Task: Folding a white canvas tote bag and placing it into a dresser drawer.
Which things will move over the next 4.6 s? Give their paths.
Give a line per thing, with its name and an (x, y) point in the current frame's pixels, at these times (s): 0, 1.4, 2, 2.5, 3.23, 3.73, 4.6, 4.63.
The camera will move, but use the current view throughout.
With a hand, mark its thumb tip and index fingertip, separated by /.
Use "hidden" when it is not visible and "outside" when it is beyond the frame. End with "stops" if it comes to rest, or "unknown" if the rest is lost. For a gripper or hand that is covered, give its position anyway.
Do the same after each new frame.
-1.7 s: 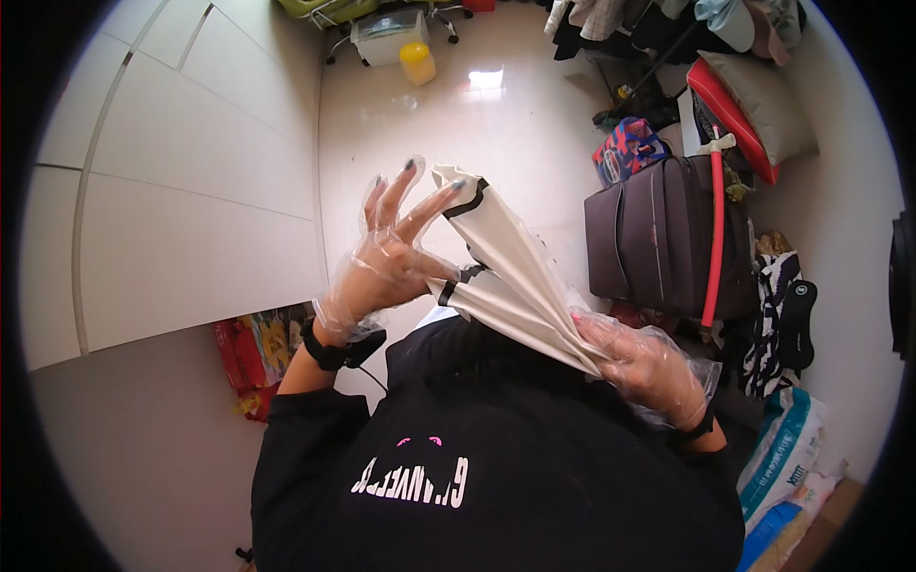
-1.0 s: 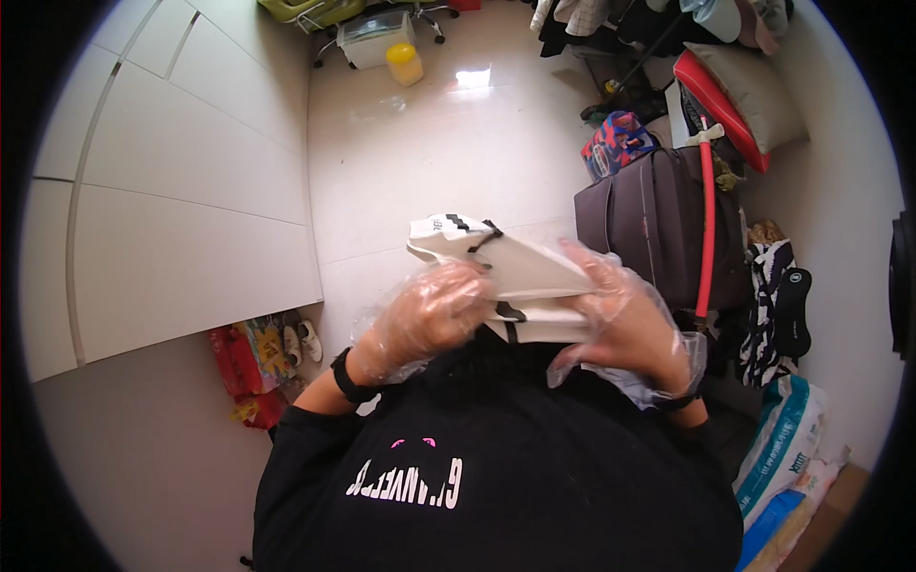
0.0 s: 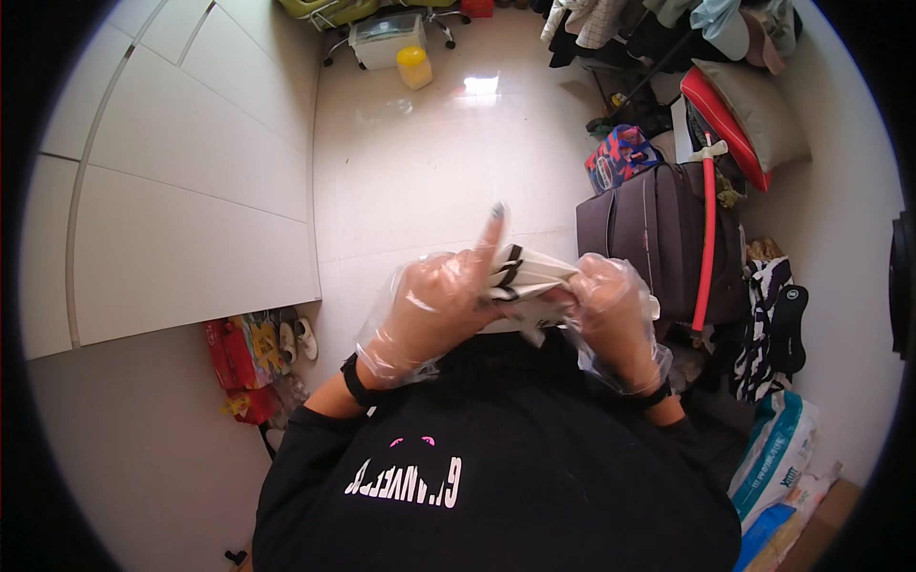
white tote bag with black trim: (527, 282) (500, 249) (460, 268) (500, 205) (473, 327) (481, 323) (480, 290) (480, 289)
left hand: (506, 293)/(491, 270) (481, 286)/(477, 270) (428, 298)/(419, 285) (321, 193)/(311, 188) (423, 308)/(425, 305) (445, 374)/(468, 318) (423, 299)/(425, 290) (425, 299)/(425, 288)
right hand: (552, 292)/(575, 294) (522, 300)/(529, 294) (533, 294)/(521, 283) (651, 201)/(652, 191) (512, 339)/(499, 286) (518, 333)/(506, 329) (530, 295)/(536, 287) (533, 296)/(538, 287)

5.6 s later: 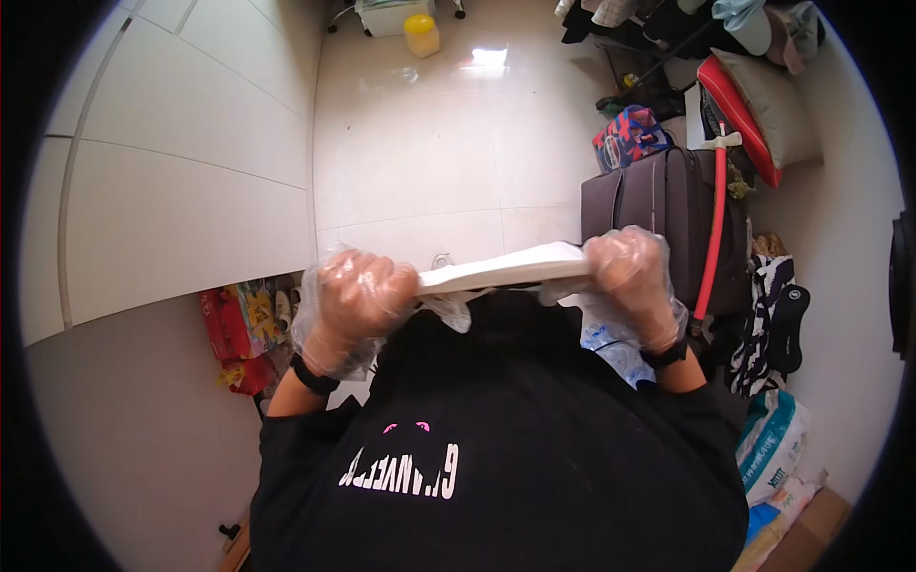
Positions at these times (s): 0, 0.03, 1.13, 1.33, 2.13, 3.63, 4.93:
white tote bag with black trim: (504, 267) (504, 266) (508, 268) (502, 272) (513, 267) (509, 186) (523, 239)
left hand: (421, 266)/(400, 286) (413, 262)/(388, 285) (457, 292)/(454, 244) (455, 315)/(460, 260) (439, 251)/(444, 255) (409, 201)/(407, 195) (408, 239)/(407, 231)
right hand: (588, 258)/(596, 262) (597, 253)/(605, 258) (536, 284)/(528, 262) (536, 286)/(527, 268) (567, 282)/(577, 286) (723, 237)/(755, 217) (602, 221)/(602, 178)

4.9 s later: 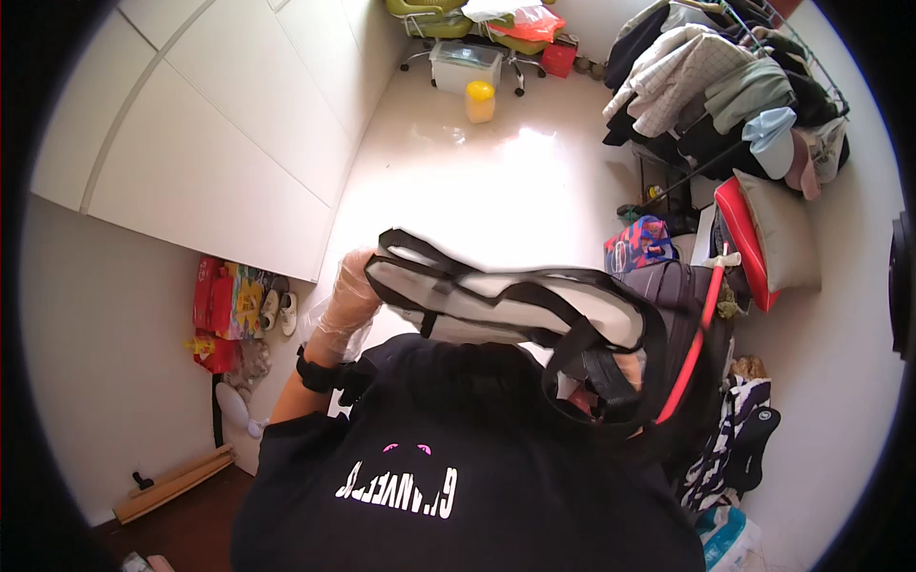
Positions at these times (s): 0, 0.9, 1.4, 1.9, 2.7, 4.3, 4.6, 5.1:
white tote bag with black trim: (501, 303) (430, 266) (422, 282) (416, 292) (400, 292) (405, 336) (415, 323) (404, 308)
left hand: (402, 273)/(403, 267) (312, 225)/(312, 230) (297, 236)/(298, 230) (295, 225)/(302, 216) (302, 261)/(286, 252) (336, 339)/(329, 313) (363, 339)/(340, 297) (330, 278)/(312, 266)
right hand: (578, 306)/(587, 267) (562, 304)/(559, 282) (583, 302)/(618, 258) (619, 302)/(627, 282) (579, 270)/(561, 286) (585, 279)/(578, 262) (594, 276)/(586, 260) (582, 281)/(545, 292)

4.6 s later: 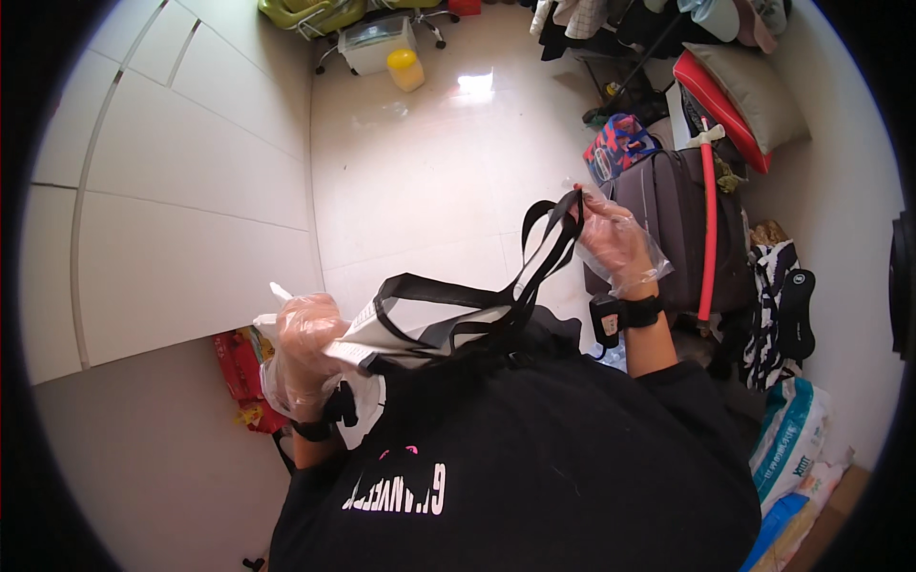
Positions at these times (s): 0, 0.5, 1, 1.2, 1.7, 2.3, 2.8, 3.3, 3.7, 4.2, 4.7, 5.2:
white tote bag with black trim: (429, 322) (412, 313) (425, 317) (431, 314) (438, 306) (432, 296) (446, 312) (448, 316) (450, 310) (466, 304) (481, 322) (481, 325)
left hand: (385, 365)/(345, 331) (328, 318)/(307, 312) (393, 344)/(343, 315) (410, 345)/(357, 331) (395, 331)/(364, 319) (371, 322)/(368, 319) (377, 331)/(382, 326) (383, 328)/(379, 329) (378, 327)/(374, 327) (395, 326)/(395, 302) (405, 352)/(410, 336) (411, 373)/(419, 361)
right hand: (588, 199)/(574, 186) (579, 212)/(545, 235) (570, 221)/(548, 230) (579, 223)/(565, 222) (613, 206)/(593, 188) (558, 307)/(565, 266) (570, 335)/(582, 330) (576, 300)/(584, 314) (583, 295)/(571, 305) (678, 316)/(688, 136) (551, 275)/(544, 274) (543, 332)/(578, 316)

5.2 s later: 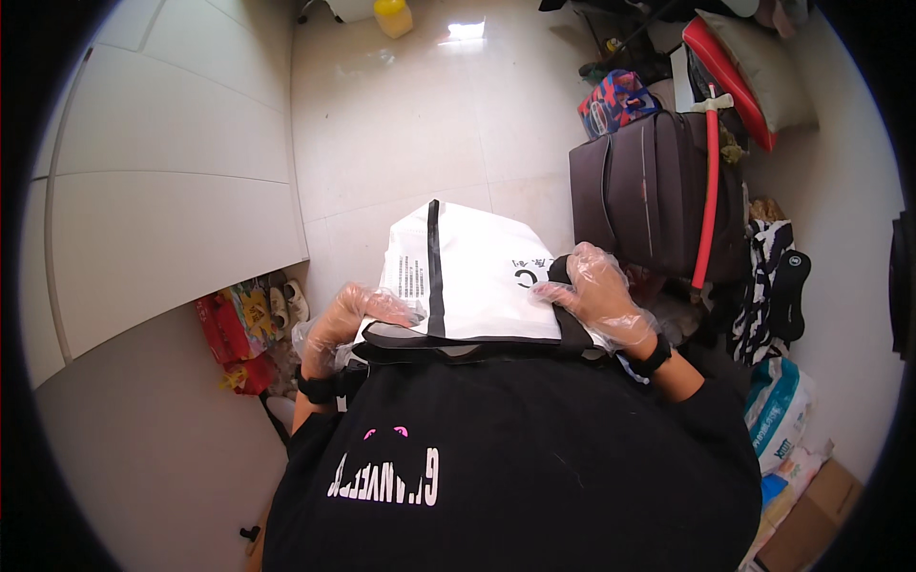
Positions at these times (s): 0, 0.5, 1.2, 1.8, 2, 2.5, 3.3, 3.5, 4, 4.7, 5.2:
white tote bag with black trim: (472, 283) (476, 286) (467, 268) (471, 195) (477, 202) (485, 259) (525, 202) (533, 230) (532, 245) (508, 228) (420, 171)
left hand: (398, 336)/(405, 324) (397, 332)/(406, 319) (383, 291)/(383, 281) (384, 185)/(397, 186) (414, 221)/(416, 219) (422, 282)/(405, 287) (475, 233)/(454, 125) (492, 265)/(507, 137) (498, 258)/(515, 183) (461, 207)/(443, 164) (301, 136)/(316, 126)
right hand: (539, 292)/(575, 277) (541, 284)/(562, 281) (545, 297)/(533, 267) (536, 194)/(535, 198) (548, 199)/(551, 207) (543, 270)/(559, 281) (596, 219)/(590, 201) (591, 254)/(577, 232) (575, 249)/(602, 222) (551, 207)/(552, 187) (547, 210)/(532, 187)

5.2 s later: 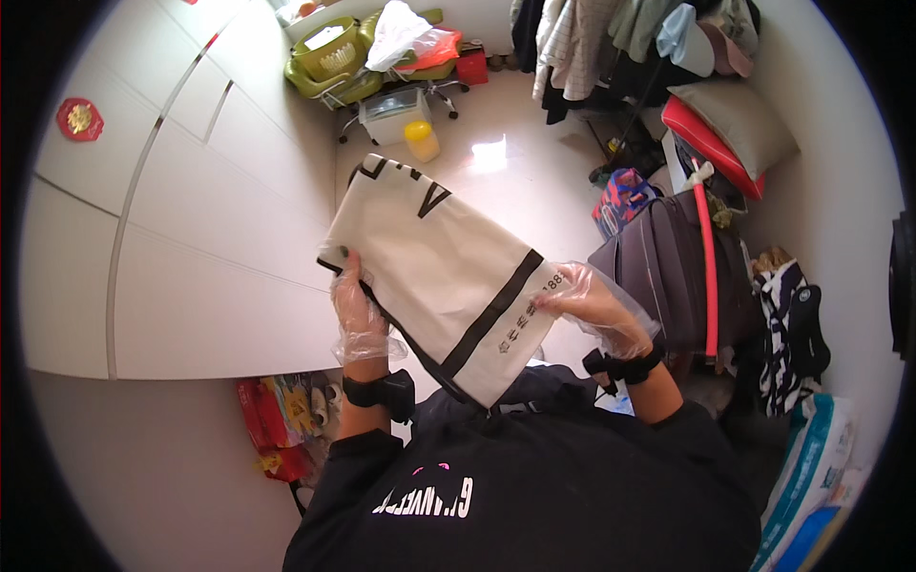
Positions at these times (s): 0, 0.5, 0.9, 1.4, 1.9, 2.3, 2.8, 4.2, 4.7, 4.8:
white tote bag with black trim: (441, 279) (462, 242) (438, 226) (409, 309) (348, 233) (314, 194) (272, 217) (221, 157) (241, 122) (254, 114)
white-fronted wooden drawer: (197, 97) (197, 97) (197, 97) (197, 97) (197, 97) (197, 97) (200, 105) (223, 96) stops
left hand: (354, 249)/(365, 243) (397, 240)/(383, 233) (393, 238)/(381, 226) (373, 323)/(385, 304) (323, 250)/(340, 263) (297, 217)/(311, 217) (264, 229)/(276, 224) (205, 174)/(209, 171) (233, 139)/(231, 138) (252, 133)/(248, 132)
right hand: (533, 300)/(526, 287) (534, 269)/(536, 256) (524, 278)/(523, 258) (448, 294)/(433, 290) (379, 215)/(383, 228) (295, 99)/(301, 114) (223, 123)/(224, 140) (252, 108)/(253, 130) (252, 92)/(258, 70) (274, 94)/(276, 89)

